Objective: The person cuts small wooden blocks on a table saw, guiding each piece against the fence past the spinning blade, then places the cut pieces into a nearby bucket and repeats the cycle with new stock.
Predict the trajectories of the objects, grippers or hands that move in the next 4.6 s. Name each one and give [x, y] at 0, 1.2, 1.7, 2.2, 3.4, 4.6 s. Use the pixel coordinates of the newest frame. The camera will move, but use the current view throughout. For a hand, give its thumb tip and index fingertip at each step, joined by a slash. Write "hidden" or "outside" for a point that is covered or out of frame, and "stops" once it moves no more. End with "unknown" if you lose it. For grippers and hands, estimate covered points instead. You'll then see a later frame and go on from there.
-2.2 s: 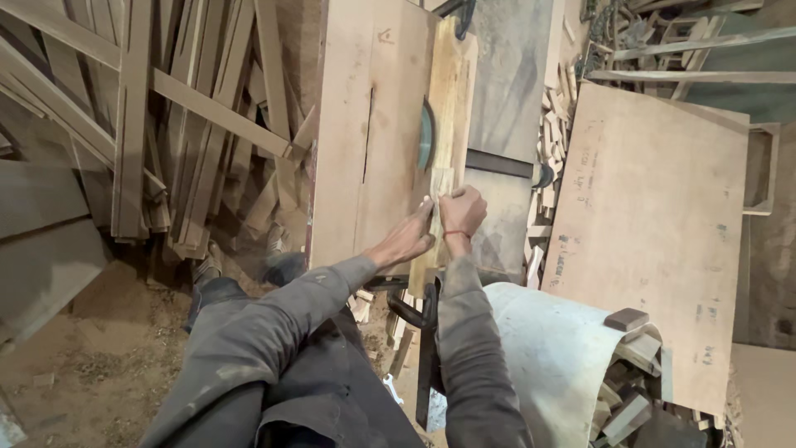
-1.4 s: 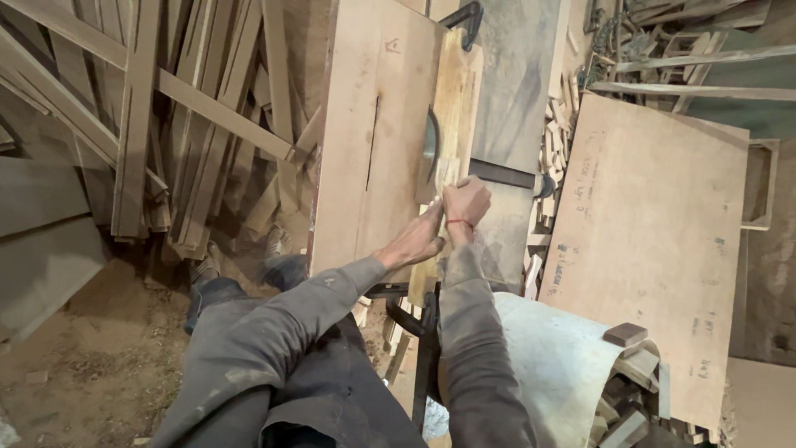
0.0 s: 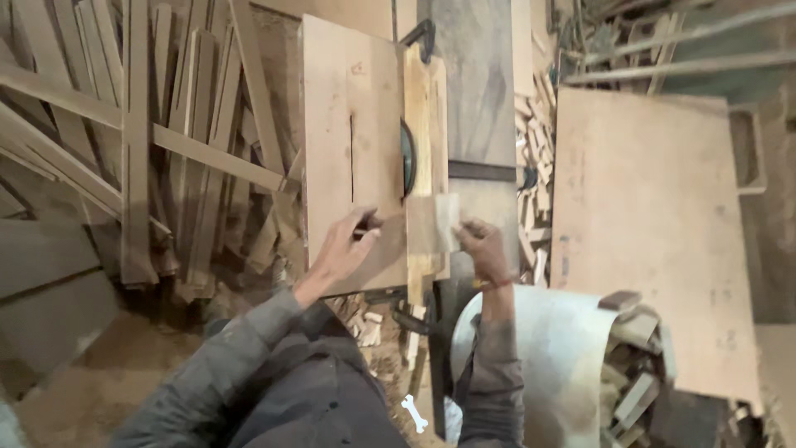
small wooden block with pale streak: [448, 221] [386, 156] [398, 274] [421, 232] [424, 211] [429, 172]
left hand: [376, 232]/[374, 208] [384, 159]/[369, 152] [379, 261]/[381, 260] [422, 269]/[419, 235] [441, 245]/[432, 208] [449, 215]/[438, 180]
right hand: [454, 229]/[453, 226] [404, 331]/[404, 318] [413, 281]/[418, 270] [429, 243]/[439, 240] [432, 204]/[446, 202] [427, 175]/[442, 172]

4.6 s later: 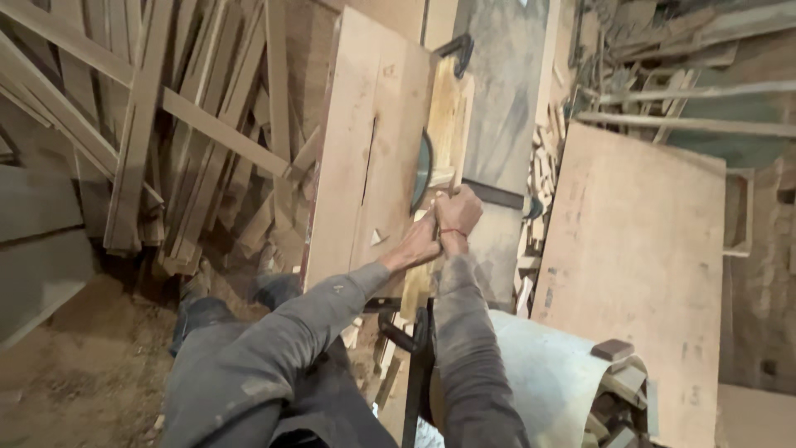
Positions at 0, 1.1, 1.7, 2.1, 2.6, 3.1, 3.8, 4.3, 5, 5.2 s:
small wooden block with pale streak: [440, 187] [376, 279] [388, 288] [411, 270] [421, 253] [426, 227] [430, 213] [431, 208] [436, 200] [441, 186]
left hand: [453, 233]/[448, 196] [362, 282]/[372, 275] [364, 301]/[362, 299] [378, 295]/[385, 277] [416, 289]/[417, 256] [429, 281]/[425, 240] [436, 263]/[430, 224] [436, 253]/[432, 210] [441, 257]/[435, 212] [444, 247]/[436, 200]
right hand: [438, 189]/[453, 189] [397, 330]/[402, 317] [386, 325]/[386, 305] [427, 269]/[432, 267] [430, 261]/[438, 262] [434, 234]/[443, 235] [439, 218]/[448, 217] [444, 209]/[453, 212] [446, 201]/[453, 203] [445, 191]/[454, 193]

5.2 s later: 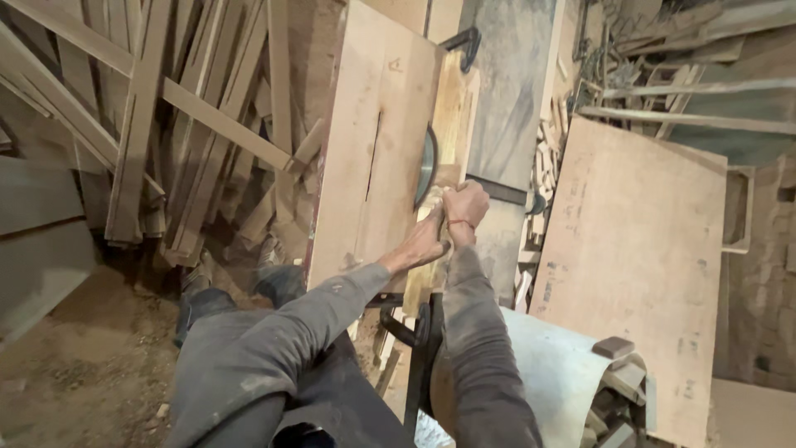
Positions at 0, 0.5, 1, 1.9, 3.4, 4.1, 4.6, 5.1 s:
small wooden block with pale streak: [444, 182] [443, 231] [343, 360] hidden hidden hidden hidden hidden
square brown wooden block: hidden hidden hidden hidden [401, 285] [419, 244] [422, 237] [429, 216]
left hand: [446, 242]/[439, 196] [385, 236]/[389, 221] [325, 279]/[337, 258] [260, 237]/[262, 201] [364, 292]/[357, 282] [418, 278]/[421, 252] [418, 277]/[418, 247] [423, 256]/[423, 221]
right hand: [448, 186]/[457, 188] [458, 238]/[461, 241] [358, 375]/[351, 373] outside [409, 311]/[412, 295] [425, 256]/[438, 258] [426, 247]/[437, 251] [436, 225]/[445, 229]

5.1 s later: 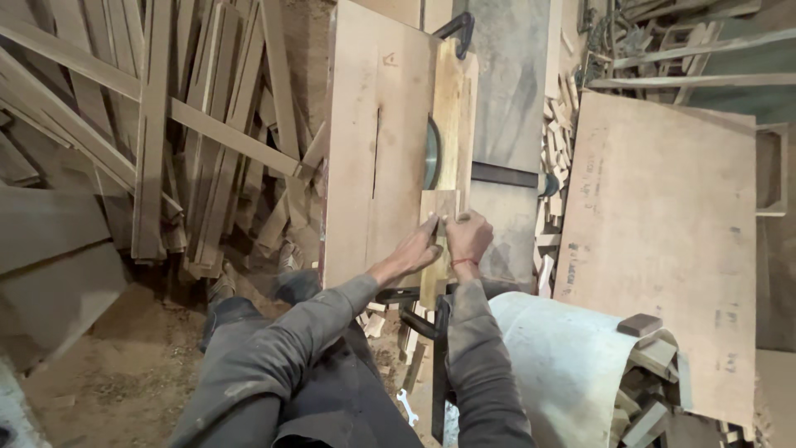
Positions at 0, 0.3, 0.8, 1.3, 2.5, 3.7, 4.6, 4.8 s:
square brown wooden block: [439, 208] [442, 200] [443, 186] [450, 171] [389, 305] [432, 234] [438, 218] [438, 212]
left hand: [437, 249]/[434, 213] [442, 243]/[444, 206] [445, 242]/[448, 197] [448, 246]/[453, 204] [386, 301]/[391, 281] [419, 261]/[424, 232] [435, 258]/[429, 218] [438, 252]/[432, 213]
right hand: [447, 217]/[457, 219] [454, 209]/[460, 210] [452, 192]/[462, 195] [453, 177]/[462, 181] [409, 303]/[410, 289] [439, 238]/[448, 233] [445, 225]/[455, 227] [446, 218]/[457, 219]

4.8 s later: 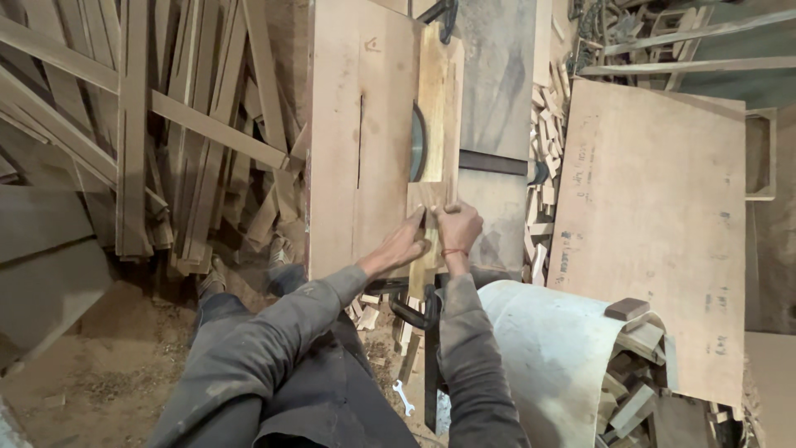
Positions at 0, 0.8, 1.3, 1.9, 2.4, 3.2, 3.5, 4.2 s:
square brown wooden block: [427, 202] [430, 185] [435, 172] [441, 151] [469, 191] [383, 181] [389, 290] [424, 222]
left hand: [428, 242]/[421, 203] [430, 244]/[434, 198] [436, 235]/[436, 182] [441, 227]/[444, 188] [374, 256]/[382, 227] [383, 172]/[371, 172] [379, 288]/[382, 280] [425, 261]/[421, 223]
right hand: [435, 208]/[447, 208] [437, 188]/[447, 192] [440, 175]/[452, 178] [440, 154]/[452, 158] [473, 196]/[481, 202] [412, 312]/[419, 299] [406, 304]/[419, 288] [430, 230]/[440, 227]

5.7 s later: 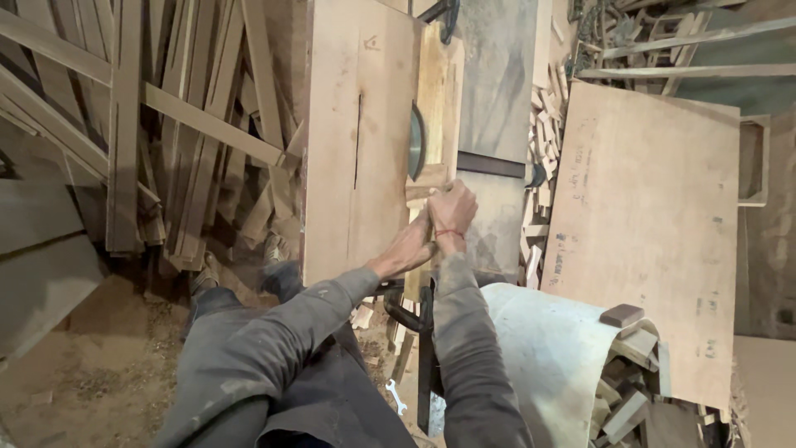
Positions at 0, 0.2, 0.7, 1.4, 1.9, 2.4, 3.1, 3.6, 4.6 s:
square brown wooden block: [427, 184] [427, 181] [430, 174] [430, 235] [421, 271] [422, 223] [423, 215] [425, 200] [430, 185]
left hand: [435, 243]/[435, 201] [442, 237]/[437, 196] [445, 230]/[436, 186] [420, 249]/[418, 239] [390, 260]/[395, 241] [422, 265]/[419, 227] [428, 261]/[423, 219] [430, 248]/[426, 203] [445, 236]/[437, 191]
right hand: [433, 188]/[446, 186] [433, 185]/[446, 186] [433, 178]/[446, 179] [442, 255]/[467, 236] [434, 270]/[441, 265] [433, 230]/[439, 232] [433, 209]/[445, 212] [436, 194]/[446, 198] [443, 180]/[450, 181]

